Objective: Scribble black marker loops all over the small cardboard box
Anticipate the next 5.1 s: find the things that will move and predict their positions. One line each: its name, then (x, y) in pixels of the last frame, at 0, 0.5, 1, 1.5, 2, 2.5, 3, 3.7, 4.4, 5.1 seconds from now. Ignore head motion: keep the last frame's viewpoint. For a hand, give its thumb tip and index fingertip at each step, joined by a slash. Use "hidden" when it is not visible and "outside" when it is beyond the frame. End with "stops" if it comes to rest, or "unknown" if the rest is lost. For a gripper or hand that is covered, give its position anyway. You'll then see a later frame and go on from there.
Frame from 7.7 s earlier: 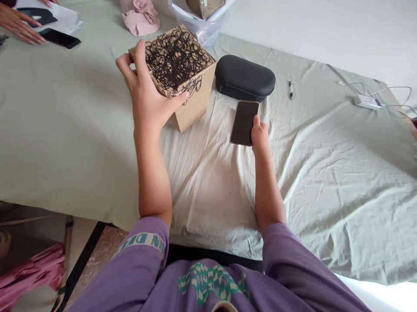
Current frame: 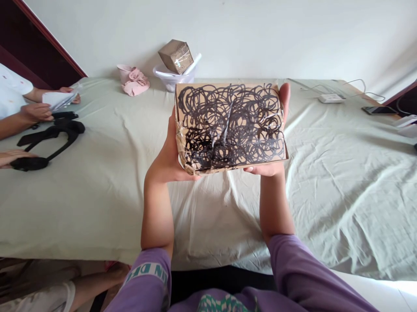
scribbled cardboard box: hidden hidden (224, 129) (214, 129) (191, 147) (195, 154) stops
black marker: hidden hidden hidden hidden hidden (219, 136) (228, 135) (225, 138) (231, 151) (237, 164)
black marker cap: hidden hidden hidden hidden hidden hidden (219, 134) hidden hidden (224, 147)

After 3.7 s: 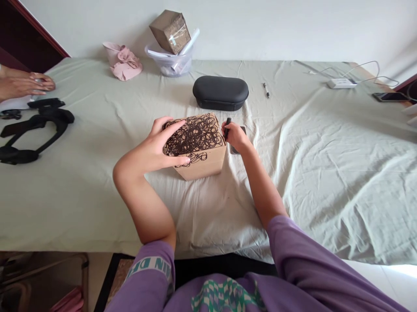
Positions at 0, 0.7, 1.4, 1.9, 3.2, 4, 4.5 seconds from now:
scribbled cardboard box: (195, 145) (196, 145) (196, 145) (197, 146) (201, 144) (188, 137) (190, 141)
black marker: (227, 127) (233, 141) (239, 155) (258, 112) (242, 141) (233, 123) (249, 133)
black marker cap: hidden hidden (227, 137) (227, 137) hidden (221, 118) (187, 127)
left hand: (191, 160)/(185, 122) (192, 160)/(184, 123) (193, 160)/(186, 123) (193, 160)/(186, 123) (209, 172)/(190, 119) (181, 152)/(169, 110) (190, 132)/(193, 123)
right hand: (224, 128)/(223, 127) (222, 147)/(226, 125) (226, 147)/(223, 122) (244, 108)/(240, 98) (211, 138)/(218, 141) (224, 125)/(222, 119) (233, 124)/(215, 119)

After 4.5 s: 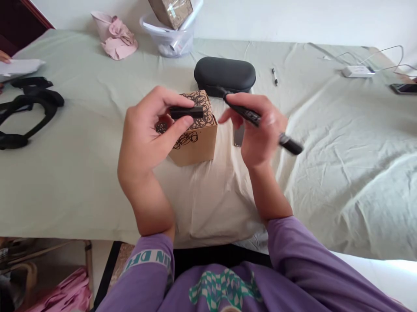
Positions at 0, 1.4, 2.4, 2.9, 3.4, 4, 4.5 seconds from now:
scribbled cardboard box: (190, 130) (187, 125) (192, 122) (189, 113) (197, 111) (197, 110) (179, 111)
black smartphone: (239, 134) (239, 134) (238, 130) (252, 90) (163, 165) (161, 165) (211, 113)
black marker: (262, 122) (249, 102) hidden hidden hidden hidden hidden
black marker cap: (187, 113) (233, 89) hidden hidden hidden hidden hidden
left hand: (191, 119)/(195, 108) (188, 135)/(164, 85) (185, 142)/(160, 82) (187, 144)/(160, 80) (181, 142)/(167, 81) (177, 141)/(167, 80) (189, 138)/(164, 82)
right hand: (244, 110)/(221, 104) (235, 102)/(237, 97) (230, 135)/(244, 121) (275, 79)/(241, 81) (177, 142)/(142, 168) (171, 143)/(145, 173) (231, 100)/(180, 113)

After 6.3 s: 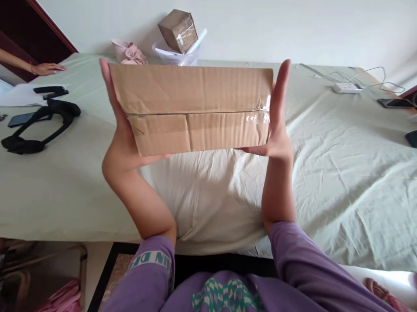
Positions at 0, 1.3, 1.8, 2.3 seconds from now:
scribbled cardboard box: (194, 109) hidden (187, 118) (183, 89)

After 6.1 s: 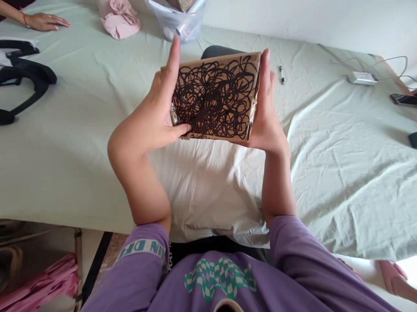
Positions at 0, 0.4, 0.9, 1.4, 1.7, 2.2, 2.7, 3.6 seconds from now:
scribbled cardboard box: (216, 98) (213, 95) (184, 114) (180, 112) (180, 112) (181, 112) (183, 112) (191, 108)
black marker: hidden hidden (221, 129) (225, 120) (222, 127) (225, 126) (227, 124) (265, 90)
left hand: (192, 129)/(178, 39) (190, 145)/(180, 30) (171, 140)/(153, 75) (167, 139)/(148, 77) (166, 137)/(148, 76) (166, 136)/(152, 77) (167, 135)/(156, 78) (173, 143)/(155, 55)
right hand: (217, 143)/(247, 48) (225, 144)/(242, 54) (222, 119)/(224, 116) (230, 121)/(228, 121) (224, 130)/(223, 129) (225, 126)/(225, 129) (221, 122)/(228, 130) (241, 103)/(251, 86)

